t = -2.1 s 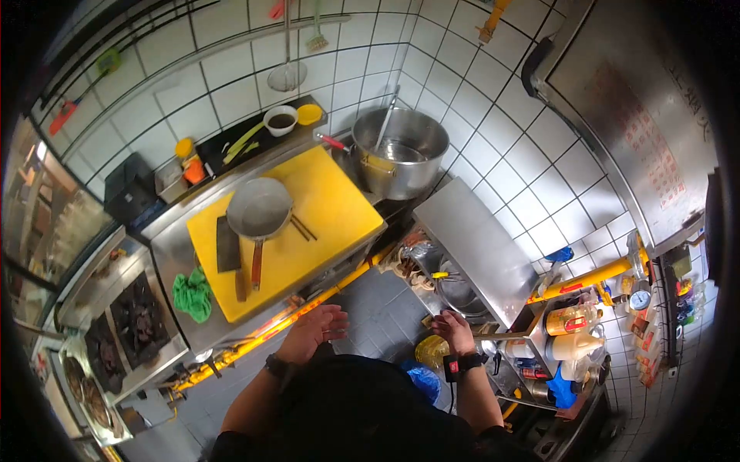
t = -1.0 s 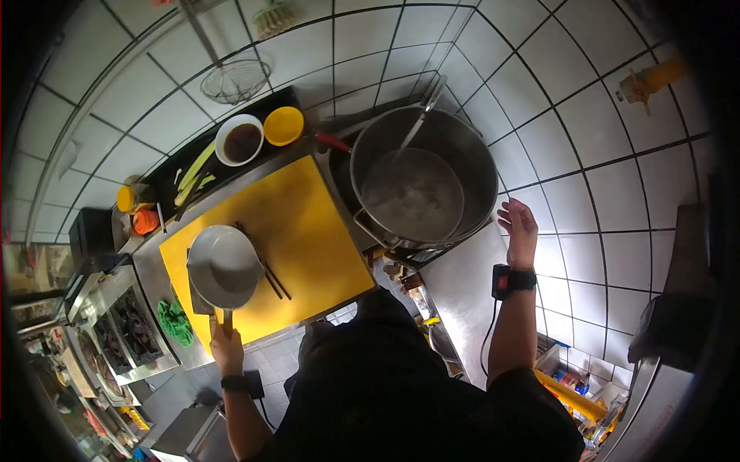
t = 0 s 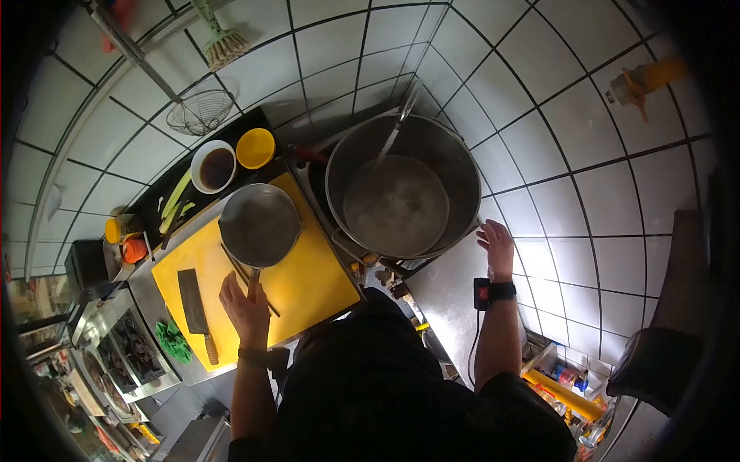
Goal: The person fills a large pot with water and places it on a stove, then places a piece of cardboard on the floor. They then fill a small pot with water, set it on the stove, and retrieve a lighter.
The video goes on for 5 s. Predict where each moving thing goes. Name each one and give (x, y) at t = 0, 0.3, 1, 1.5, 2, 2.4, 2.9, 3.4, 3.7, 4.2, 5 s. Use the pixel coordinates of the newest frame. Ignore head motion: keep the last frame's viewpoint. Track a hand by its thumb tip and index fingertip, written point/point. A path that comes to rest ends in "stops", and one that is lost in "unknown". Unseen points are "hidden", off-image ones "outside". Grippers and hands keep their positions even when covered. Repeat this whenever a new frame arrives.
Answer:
left hand: (256, 287)/(236, 273) (309, 273)/(300, 253) (360, 237)/(359, 228) (352, 242)/(352, 233) (354, 243)/(350, 231) stops
right hand: (488, 225)/(485, 221) (494, 205)/(491, 202) (460, 116)/(457, 131) (453, 118)/(449, 140) (434, 102)/(433, 116) (407, 116)/(402, 120) (407, 125)/(404, 128) (406, 117)/(400, 119) (407, 116)/(401, 119) (405, 111)/(398, 118) (419, 112)/(410, 113)

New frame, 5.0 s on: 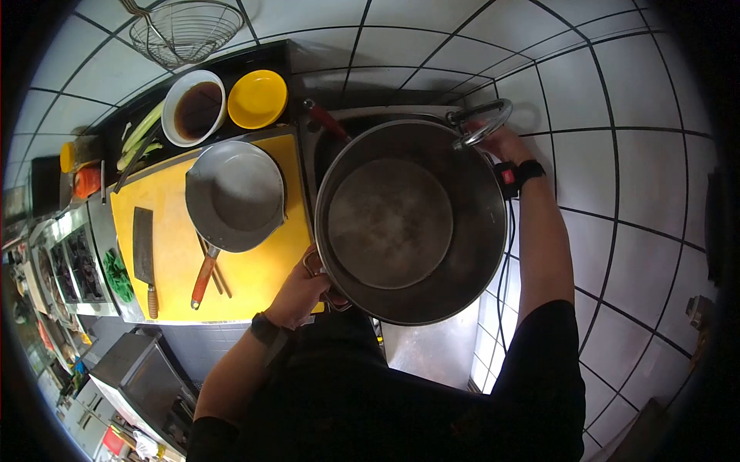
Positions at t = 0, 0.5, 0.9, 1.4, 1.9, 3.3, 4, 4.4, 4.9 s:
large steel stockpot: (410, 222) (411, 221) (412, 220) (423, 254) (428, 316) (77, 335) (52, 280) stops
left hand: (340, 273)/(339, 246) (340, 272)/(341, 248) (336, 283)/(339, 277) (331, 316)/(343, 311) (275, 409)/(284, 394) (81, 386)/(81, 384) (42, 317)/(43, 316) (43, 309)/(44, 302) (56, 351)/(45, 339)
right hand: (483, 131)/(471, 124) (483, 135)/(469, 131) (501, 170)/(487, 175) (514, 217)/(509, 218) (550, 355)/(546, 329) (49, 309)/(52, 308) (36, 267)/(38, 261) (39, 302)/(39, 289) (197, 388)/(207, 390)

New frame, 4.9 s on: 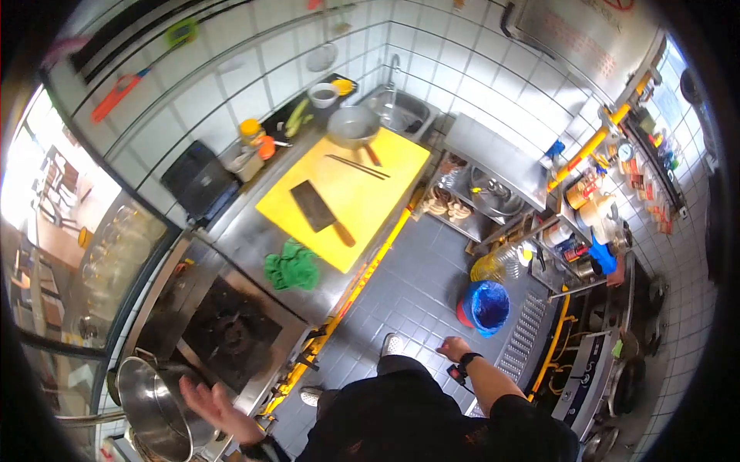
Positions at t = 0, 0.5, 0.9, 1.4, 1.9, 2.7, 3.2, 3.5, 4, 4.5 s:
steel saucepan with dark red handle: hidden hidden hidden hidden hidden hidden (416, 193) (418, 191) (441, 201) (467, 133)
left hand: (217, 390)/(187, 382) (394, 244)/(381, 228) (380, 193)/(364, 181) (375, 188)/(358, 179) (377, 196)/(355, 188) (380, 187)/(358, 181) (374, 194)/(357, 181) (378, 189)/(360, 175) (377, 192)/(358, 180) (373, 176)/(364, 171)
right hand: (434, 350)/(443, 347) (506, 296)/(501, 308) (490, 267)/(488, 267) (446, 207)/(449, 214) (412, 207)/(417, 208) (410, 201)/(408, 192) (425, 206)/(427, 208) (430, 205)/(432, 209) (467, 209)/(470, 212) (503, 164)/(505, 171)

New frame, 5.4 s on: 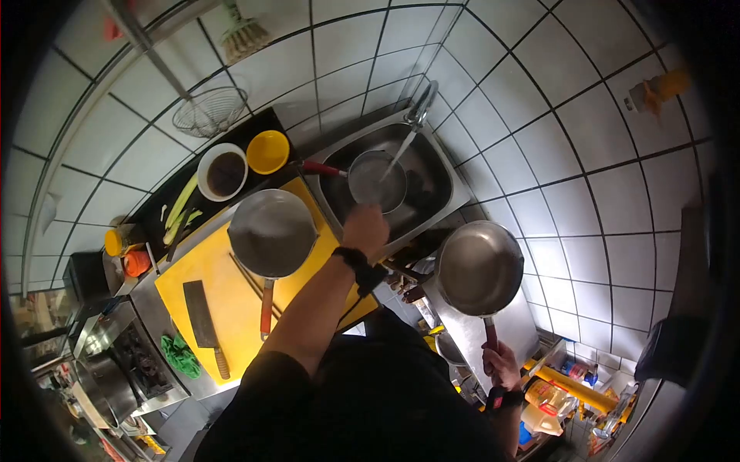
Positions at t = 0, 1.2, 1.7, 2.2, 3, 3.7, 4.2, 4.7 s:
aluminum saucepan with bright red handle: (377, 181) (383, 184) (390, 173) (391, 158) (382, 165) (376, 173) (375, 175) (385, 177)
steel saucepan with dark red handle: (480, 268) (508, 259) (503, 250) (471, 220) (401, 188) (405, 181) (401, 185) (385, 191)
left hand: (382, 222)/(374, 211) (341, 184)/(335, 181) (356, 197)/(350, 197) (363, 198)/(353, 199) (355, 209)/(345, 209) (347, 210)/(335, 209) (345, 211)/(335, 214) (364, 225)/(351, 223)
right hand: (486, 351)/(484, 348) (499, 343)/(497, 340) (500, 333)/(496, 333) (476, 295)/(476, 298) (398, 232)/(400, 243) (404, 232)/(413, 240) (387, 245)/(388, 259) (433, 214)/(430, 208)

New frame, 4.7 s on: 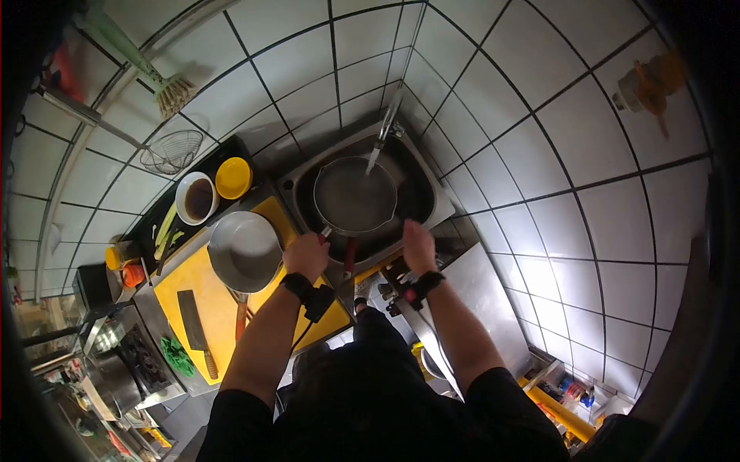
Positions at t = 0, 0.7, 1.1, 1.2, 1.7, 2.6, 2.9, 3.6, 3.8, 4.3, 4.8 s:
left hand: (327, 245)/(316, 243) (330, 254)/(322, 255) (333, 251)/(325, 253) (333, 251)/(326, 252) (334, 255)/(326, 255) (341, 259)/(336, 254) stops
right hand: (406, 232)/(405, 224) (409, 161)/(395, 139) (411, 195)/(412, 192) (400, 214)/(397, 216) (379, 231)/(381, 228) (384, 226)/(388, 223) stops

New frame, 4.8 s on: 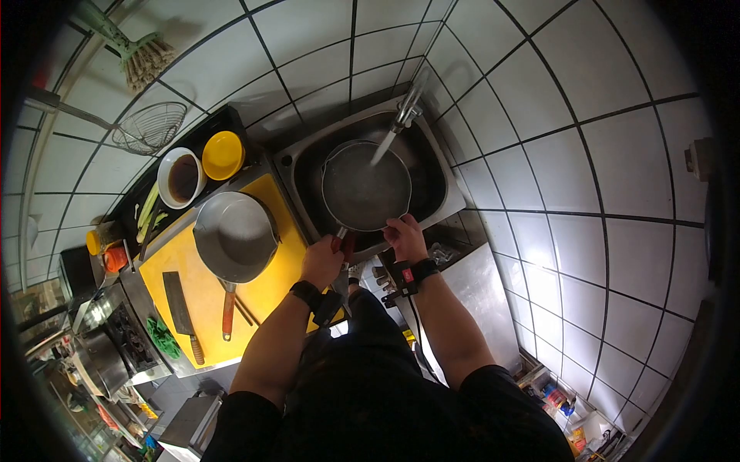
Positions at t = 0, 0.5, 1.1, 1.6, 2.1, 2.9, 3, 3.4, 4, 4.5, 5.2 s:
aluminum saucepan with bright red handle: (365, 186) (370, 192) (377, 233) (417, 351) (417, 459) outside outside outside outside outside outside
left hand: (339, 253)/(336, 245) (341, 262)/(336, 255) (325, 288)/(322, 280) (337, 368)/(337, 369) (369, 457)/(371, 459) outside outside outside outside (513, 460)/(512, 460) (513, 458)/(514, 457)
right hand: (391, 221)/(394, 215) (398, 232)/(396, 224) (416, 418)/(411, 402) (354, 454)/(353, 445) outside outside outside outside outside outside outside

